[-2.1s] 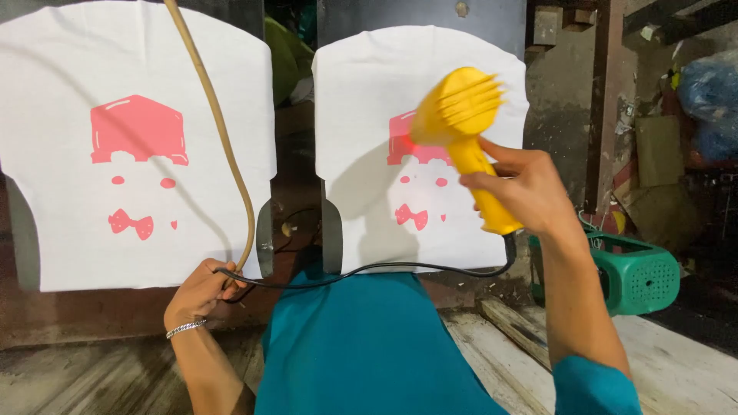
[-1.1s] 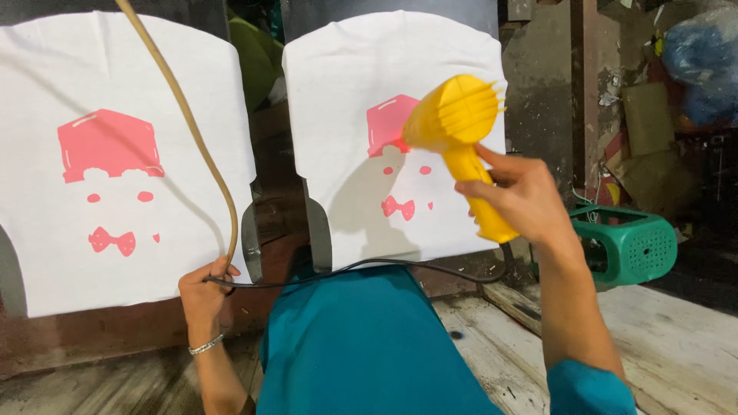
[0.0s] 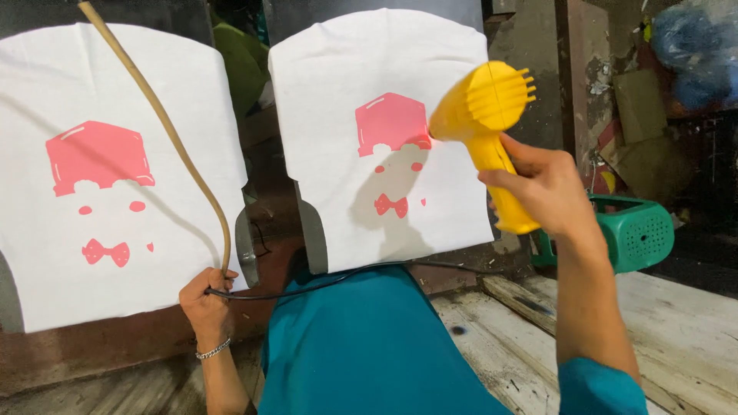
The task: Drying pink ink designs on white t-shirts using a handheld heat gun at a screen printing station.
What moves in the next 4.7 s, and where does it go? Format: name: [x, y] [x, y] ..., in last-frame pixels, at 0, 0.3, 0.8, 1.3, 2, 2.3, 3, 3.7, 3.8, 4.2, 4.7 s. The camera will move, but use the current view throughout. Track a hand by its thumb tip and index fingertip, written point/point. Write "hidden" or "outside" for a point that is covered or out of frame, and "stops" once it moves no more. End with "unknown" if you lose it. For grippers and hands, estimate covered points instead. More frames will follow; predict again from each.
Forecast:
yellow heat gun: [484, 127] [483, 127] [497, 129] [470, 105] [459, 89] [472, 98] [442, 74] [417, 144] [428, 113] [424, 131] [440, 181]
tan and black power cable: [179, 148] [152, 148] [156, 148] [146, 149] [139, 152] [136, 144] [136, 145] [137, 155] [139, 158] [142, 156] [149, 162]
left hand: [217, 269]/[235, 283] [207, 266]/[225, 297] [205, 265]/[229, 289] [198, 269]/[224, 291] [188, 269]/[225, 290] [189, 269]/[228, 286] stops
right hand: [483, 176]/[481, 141] [482, 175]/[479, 141] [499, 181]/[495, 144] [474, 153]/[471, 121] [461, 140]/[458, 107] [474, 147]/[472, 112] [444, 128]/[455, 86] [433, 191]/[429, 145] [437, 167]/[444, 125] [436, 182]/[441, 139] [453, 227]/[459, 183]

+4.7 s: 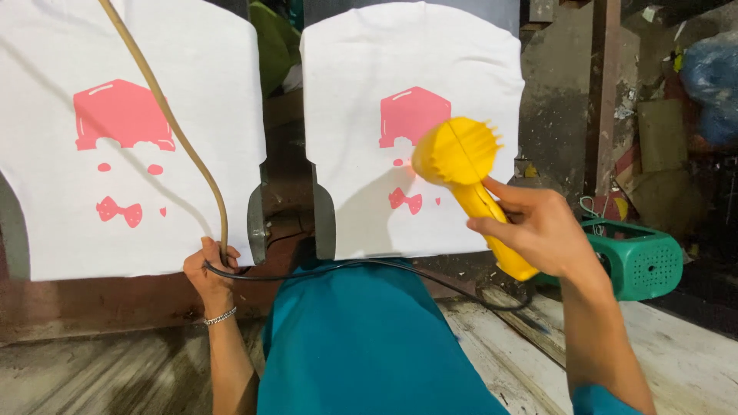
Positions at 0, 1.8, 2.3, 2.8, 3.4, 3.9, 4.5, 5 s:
yellow heat gun: [465, 176] hidden [496, 189] [509, 189] [515, 237] [503, 231] [441, 225] [437, 249]
tan and black power cable: [175, 127] [176, 89] [176, 111] [174, 117] [176, 127] [198, 162] [184, 146] [149, 162]
left hand: [204, 235]/[236, 257] [214, 230]/[234, 256] [213, 236]/[235, 256] [212, 235]/[235, 259] [211, 233]/[235, 260] [210, 232]/[237, 258] [203, 235]/[230, 261] [168, 241]/[196, 274]

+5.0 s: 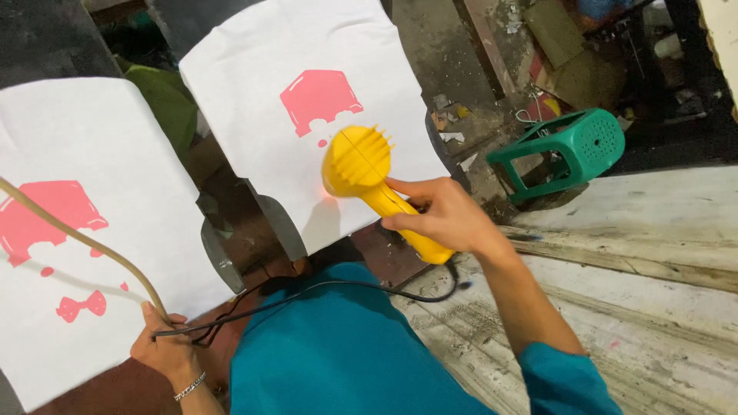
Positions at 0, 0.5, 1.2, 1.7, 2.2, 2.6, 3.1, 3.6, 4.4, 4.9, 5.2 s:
yellow heat gun: [369, 182] [380, 179] [393, 179] [406, 156] [385, 150] [110, 300] outside outside outside outside outside
tan and black power cable: [90, 242] [75, 227] [55, 211] [59, 223] [6, 271] outside outside outside outside outside outside
left hand: [144, 306]/[187, 325] [151, 303]/[187, 321] [144, 301]/[186, 316] [145, 305]/[185, 321] [90, 359]/[140, 370] outside outside outside outside outside outside
right hand: [385, 221]/[379, 180] [387, 222]/[383, 181] [398, 219]/[406, 177] [413, 203]/[417, 167] [388, 200]/[391, 180] [137, 373]/[139, 332] outside outside outside outside outside

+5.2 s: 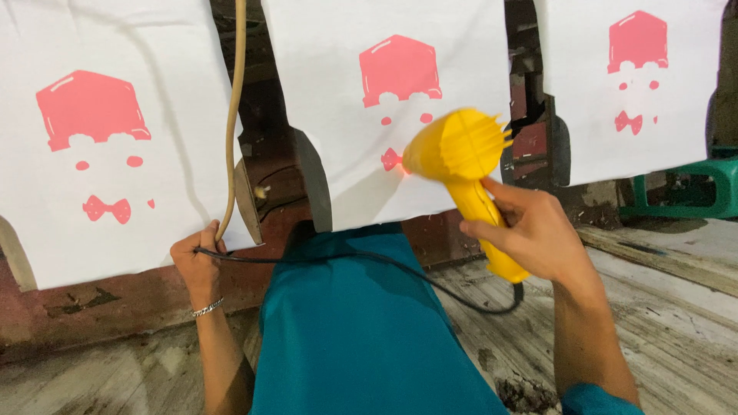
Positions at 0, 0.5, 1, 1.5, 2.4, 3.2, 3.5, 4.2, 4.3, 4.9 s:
yellow heat gun: [462, 169] [482, 180] [507, 163] [497, 112] [492, 99] [438, 122] [433, 124] [405, 75] [416, 68] [403, 49]
tan and black power cable: [233, 115] [233, 111] [235, 117] [235, 119] [237, 121] [228, 104] [242, 105] [208, 109] [197, 106] [182, 106]
left hand: [212, 221]/[223, 254] [214, 221]/[224, 252] [217, 220]/[225, 254] [215, 221]/[227, 252] [217, 220]/[224, 253] [213, 220]/[224, 254] [214, 223]/[224, 253] [198, 235]/[205, 264] [197, 235]/[203, 263] [193, 228]/[202, 256]
right hand: [467, 227]/[467, 191] [480, 234]/[477, 203] [502, 222]/[505, 178] [492, 176]/[492, 143] [487, 162]/[486, 128] [444, 180]/[453, 122] [440, 183]/[452, 126] [418, 142]/[432, 85] [430, 136]/[441, 76] [425, 109]/[431, 52]

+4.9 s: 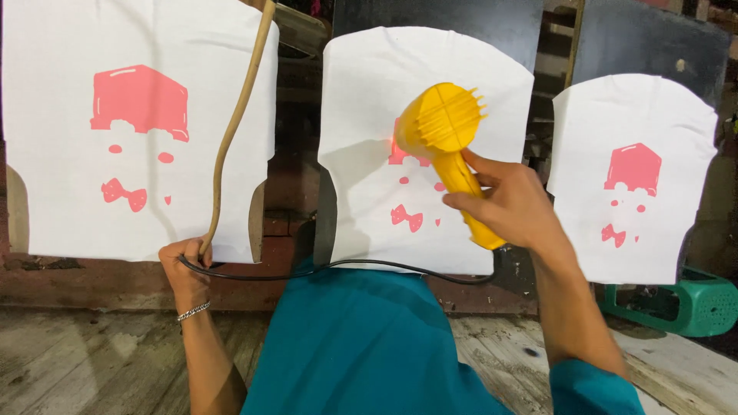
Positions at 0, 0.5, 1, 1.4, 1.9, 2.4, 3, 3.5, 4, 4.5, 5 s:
yellow heat gun: [444, 146] [459, 145] [464, 101] [470, 112] [478, 128] [493, 164] [514, 165] [513, 172] [535, 168] [530, 158] [532, 126]
tan and black power cable: [232, 127] [234, 126] [234, 127] [231, 126] [223, 125] [212, 118] [211, 120] [222, 121] [227, 121] [225, 123] [236, 126]
right hand: [451, 202]/[466, 153] [463, 194]/[476, 147] [464, 166]/[478, 121] [466, 168]/[479, 124] [480, 188]/[494, 143] [493, 216]/[504, 174] [509, 220]/[525, 179] [510, 220]/[511, 182] [528, 220]/[534, 186] [519, 210]/[536, 172] [518, 184]/[539, 146]

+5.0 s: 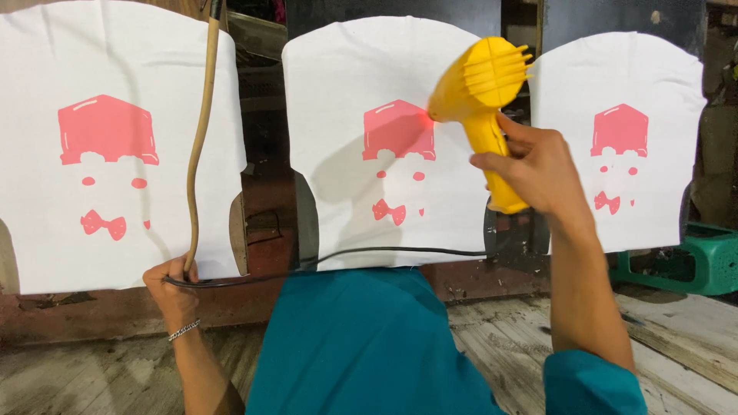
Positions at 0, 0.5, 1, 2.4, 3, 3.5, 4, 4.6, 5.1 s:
yellow heat gun: [482, 104] [485, 108] [478, 94] [462, 138] [476, 233] [453, 196] outside outside outside
tan and black power cable: [198, 144] [198, 147] [196, 150] [204, 145] [211, 152] [185, 156] outside outside outside
left hand: [186, 257]/[193, 284] [186, 257]/[193, 285] [184, 256]/[193, 285] [185, 255]/[197, 280] [189, 253]/[201, 276] [128, 271]/[137, 299] outside outside outside
right hand: [475, 165]/[494, 123] [472, 166]/[493, 120] [466, 152]/[484, 109] [458, 195]/[461, 154] [482, 286]/[489, 272] [448, 258]/[445, 225] outside outside outside

